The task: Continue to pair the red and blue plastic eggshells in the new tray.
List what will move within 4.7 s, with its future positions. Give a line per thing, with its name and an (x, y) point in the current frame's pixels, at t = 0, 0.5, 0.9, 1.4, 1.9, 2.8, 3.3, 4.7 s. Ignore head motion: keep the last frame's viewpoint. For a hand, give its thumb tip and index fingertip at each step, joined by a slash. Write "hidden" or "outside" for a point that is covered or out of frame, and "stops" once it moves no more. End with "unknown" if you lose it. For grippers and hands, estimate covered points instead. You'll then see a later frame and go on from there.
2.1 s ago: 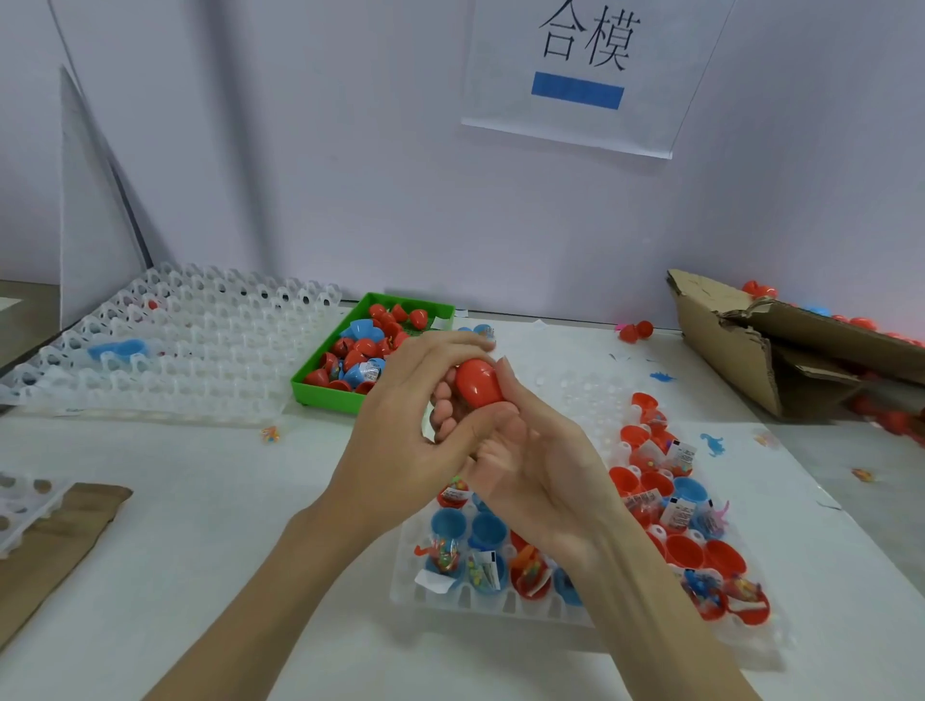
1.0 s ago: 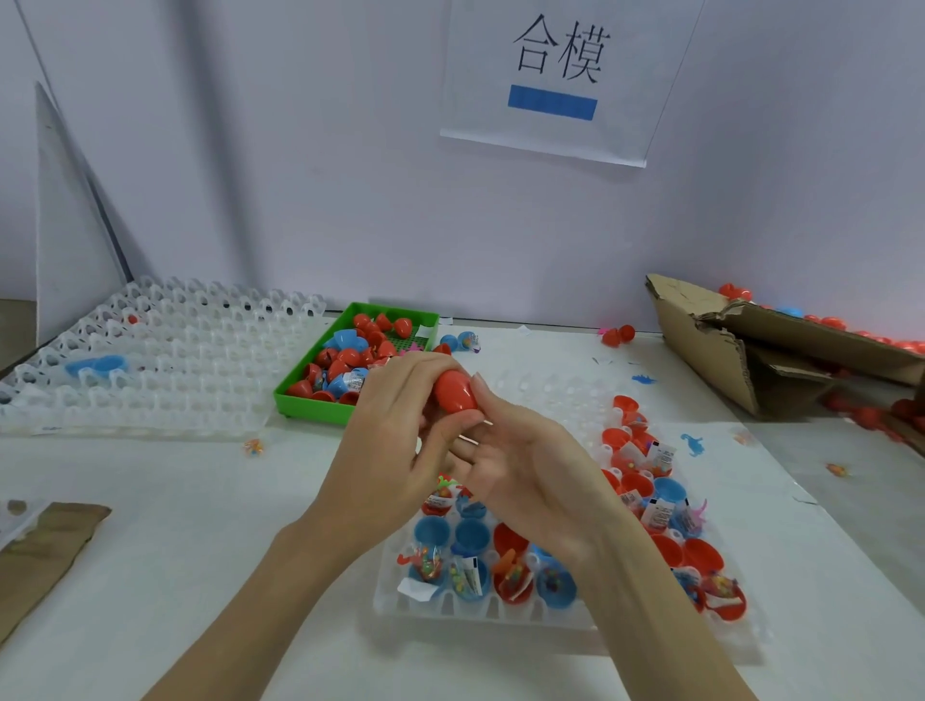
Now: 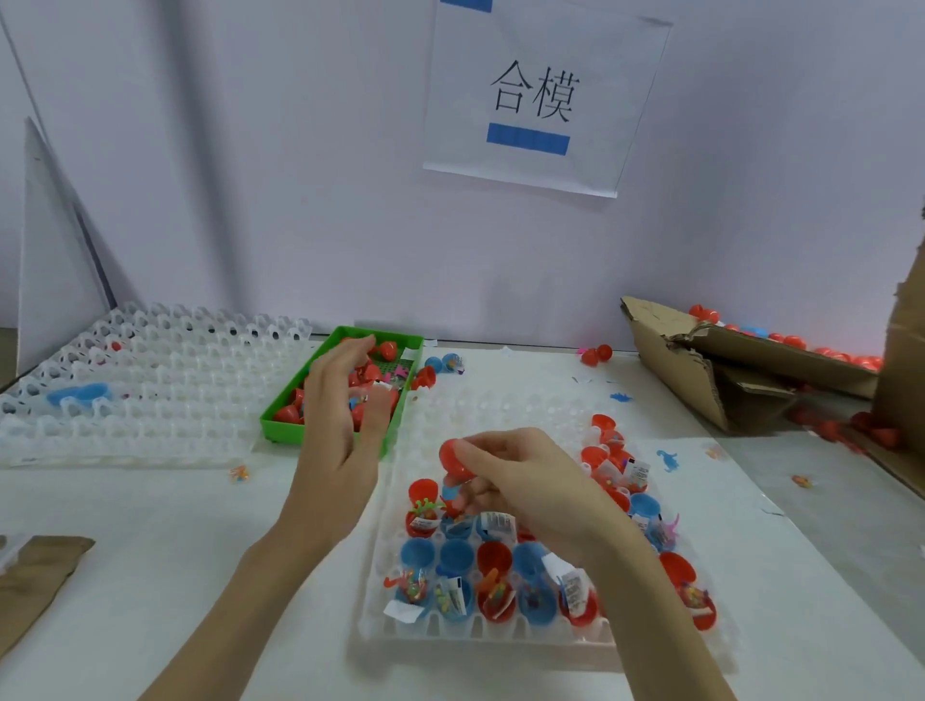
red plastic eggshell: (457, 458) (843, 311) hidden hidden hidden hidden hidden hidden
red plastic eggshell: (607, 429) (607, 429) (607, 429) (578, 406) (461, 455) (448, 431) (438, 424) (437, 409)
left hand: (378, 383)/(379, 342) (375, 379)/(398, 388) (382, 391)/(407, 410) (421, 420)/(425, 420) (454, 461)/(455, 448) (441, 429)/(449, 417) (439, 415)/(426, 403) (440, 408)/(453, 379)
right hand: (450, 445)/(443, 455) (608, 342)/(581, 338) (618, 407)/(606, 400) (582, 385)/(582, 385) (476, 434)/(473, 437) (457, 416)/(460, 402) (450, 416)/(452, 400) (459, 396)/(420, 395)

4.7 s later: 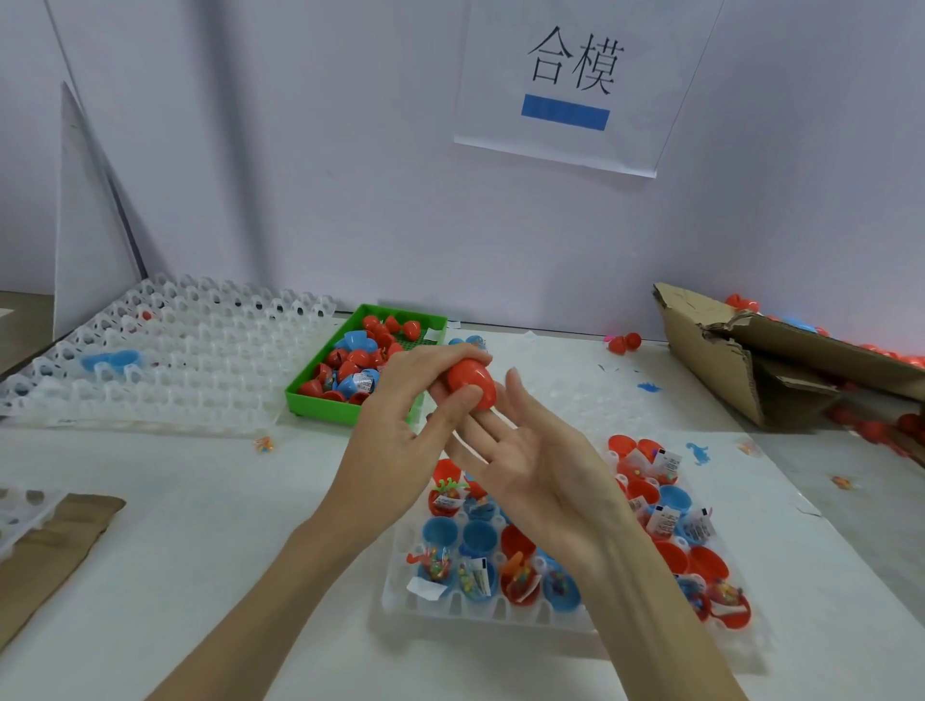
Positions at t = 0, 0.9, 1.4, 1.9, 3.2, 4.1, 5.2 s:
red plastic eggshell: (470, 384) (479, 396) (483, 400) (474, 405) (475, 409) (474, 399) (483, 403)
left hand: (470, 386)/(483, 357) (500, 413)/(484, 369) (502, 423)/(497, 380) (496, 422)/(483, 373) (475, 423)/(475, 377) (494, 419)/(483, 370) (483, 416)/(476, 378)
right hand: (490, 375)/(448, 372) (491, 383)/(439, 386) (490, 389)/(451, 391) (481, 389)/(434, 381) (495, 388)/(465, 408) (481, 387)/(429, 392) (498, 378)/(449, 405)

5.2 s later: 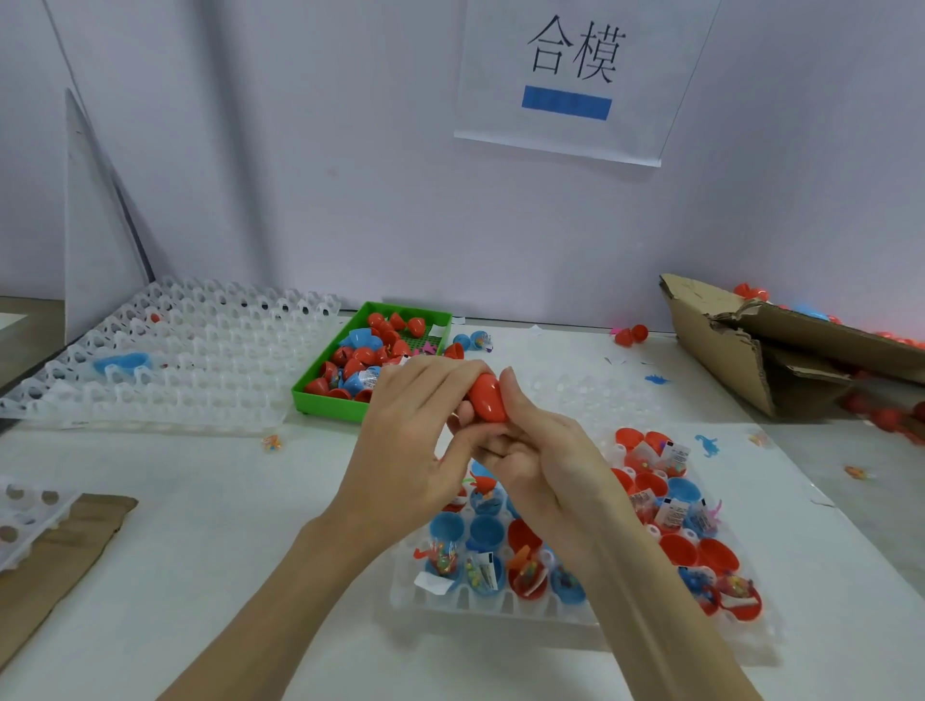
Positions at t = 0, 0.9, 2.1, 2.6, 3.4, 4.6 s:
red plastic eggshell: (487, 397) outside hidden hidden hidden hidden
red plastic eggshell: (636, 447) (636, 447) (636, 447) (636, 447) (642, 435) (519, 429)
left hand: (487, 410)/(479, 373) (391, 350)/(424, 338) (456, 441)/(466, 435) (463, 441)/(463, 448) (452, 410)/(462, 423) (513, 433)/(516, 420)
right hand: (501, 372)/(453, 401) (718, 270)/(681, 245) (675, 379)/(662, 372) (637, 419)/(639, 422) (645, 405)/(642, 408) (525, 402)/(520, 413)

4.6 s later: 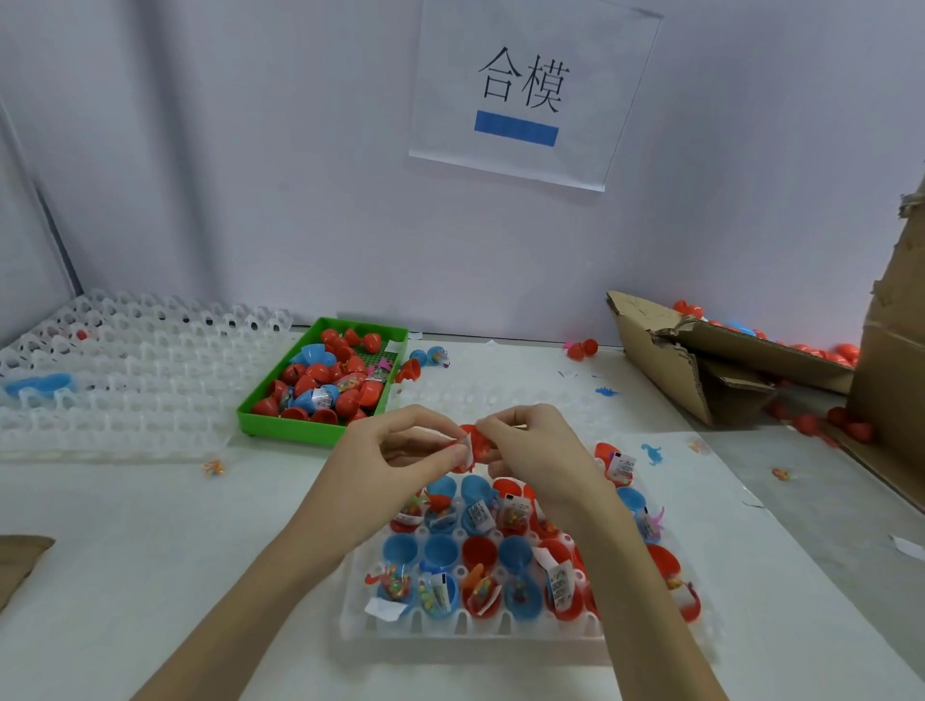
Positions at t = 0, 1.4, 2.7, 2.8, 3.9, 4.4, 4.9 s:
red plastic eggshell: (471, 447) (433, 413) (427, 406) stops
left hand: (466, 450)/(469, 438) (409, 416)/(429, 383) (409, 399)/(418, 371) (418, 409)/(421, 364) (424, 415)/(427, 367) (424, 412)/(438, 370) (419, 410)/(440, 368)
right hand: (479, 418)/(474, 430) (428, 407)/(432, 389) (433, 395)/(432, 379) (443, 388)/(442, 374) (437, 395)/(438, 383) (450, 385)/(425, 389) (453, 386)/(433, 388)

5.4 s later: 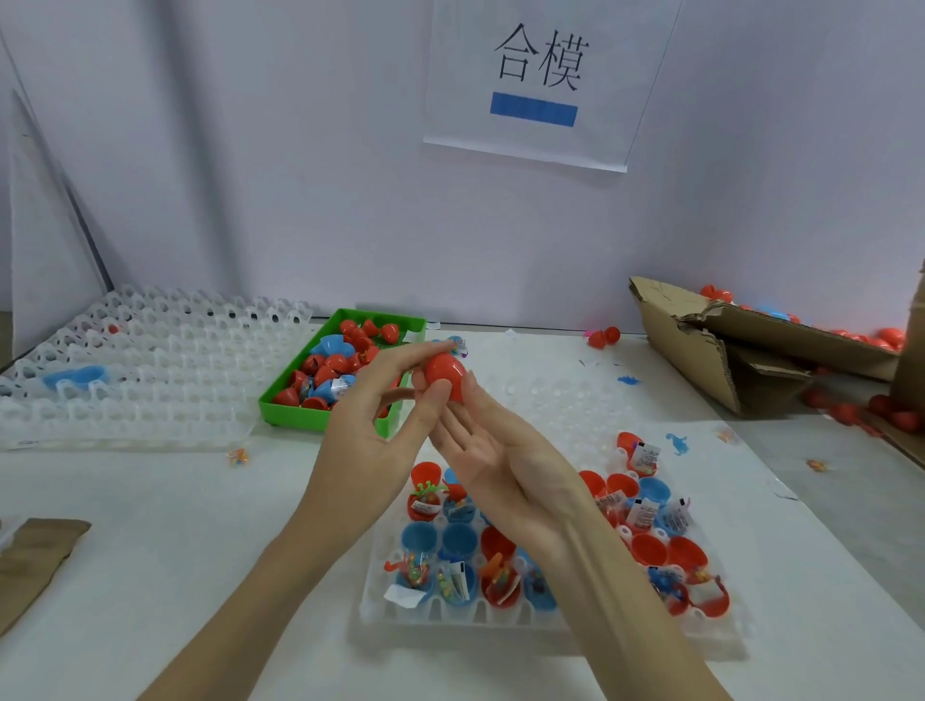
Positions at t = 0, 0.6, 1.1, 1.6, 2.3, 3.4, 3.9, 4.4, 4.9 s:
red plastic eggshell: (445, 376) (444, 387) (445, 392) (437, 389) (448, 397) (463, 392) (858, 212) hidden hidden
red plastic eggshell: (637, 452) (637, 452) (637, 452) (637, 452) (637, 452) (637, 452) (637, 452) (637, 452) (632, 431)
left hand: (441, 382)/(451, 344) (464, 414)/(458, 347) (463, 414)/(453, 366) (456, 413)/(451, 361) (444, 420)/(444, 358) (481, 445)/(451, 366) (387, 379)/(390, 371) (389, 388)/(393, 409) (413, 398)/(414, 415)
right hand: (454, 379)/(422, 364) (449, 379)/(407, 383) (441, 384)/(402, 389) (446, 383)/(414, 380) (437, 404)/(442, 379) (456, 391)/(455, 374) (636, 281)/(588, 278) (624, 398)/(608, 397) (625, 413)/(619, 409)

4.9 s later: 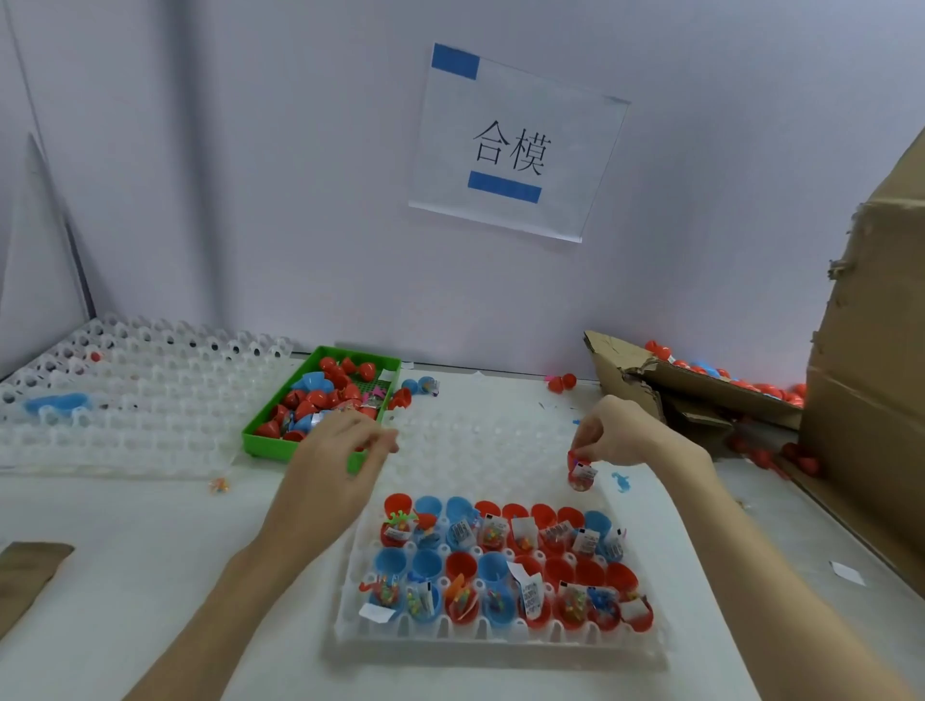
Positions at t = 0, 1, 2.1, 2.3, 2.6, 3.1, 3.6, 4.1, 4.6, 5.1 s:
red plastic eggshell: (580, 470) (438, 459) (427, 450) (432, 446) (431, 445) (427, 445) (420, 440) (426, 435) stops
left hand: (391, 435)/(391, 450) (443, 472)/(442, 443) (425, 441)/(427, 428) (420, 442)/(430, 428) (422, 450)/(423, 438) (420, 448)/(427, 436) (421, 437)/(409, 414) (422, 435)/(429, 402) (430, 428)/(453, 398) (427, 434)/(434, 391)
right hand: (575, 453)/(571, 449) (452, 449)/(452, 462) (432, 442)/(441, 426) (441, 437)/(448, 421) (443, 436)/(450, 421) (448, 436)/(450, 422) (436, 439)/(443, 423) (441, 429)/(436, 415) (435, 429)/(436, 420) (453, 435)/(443, 418)

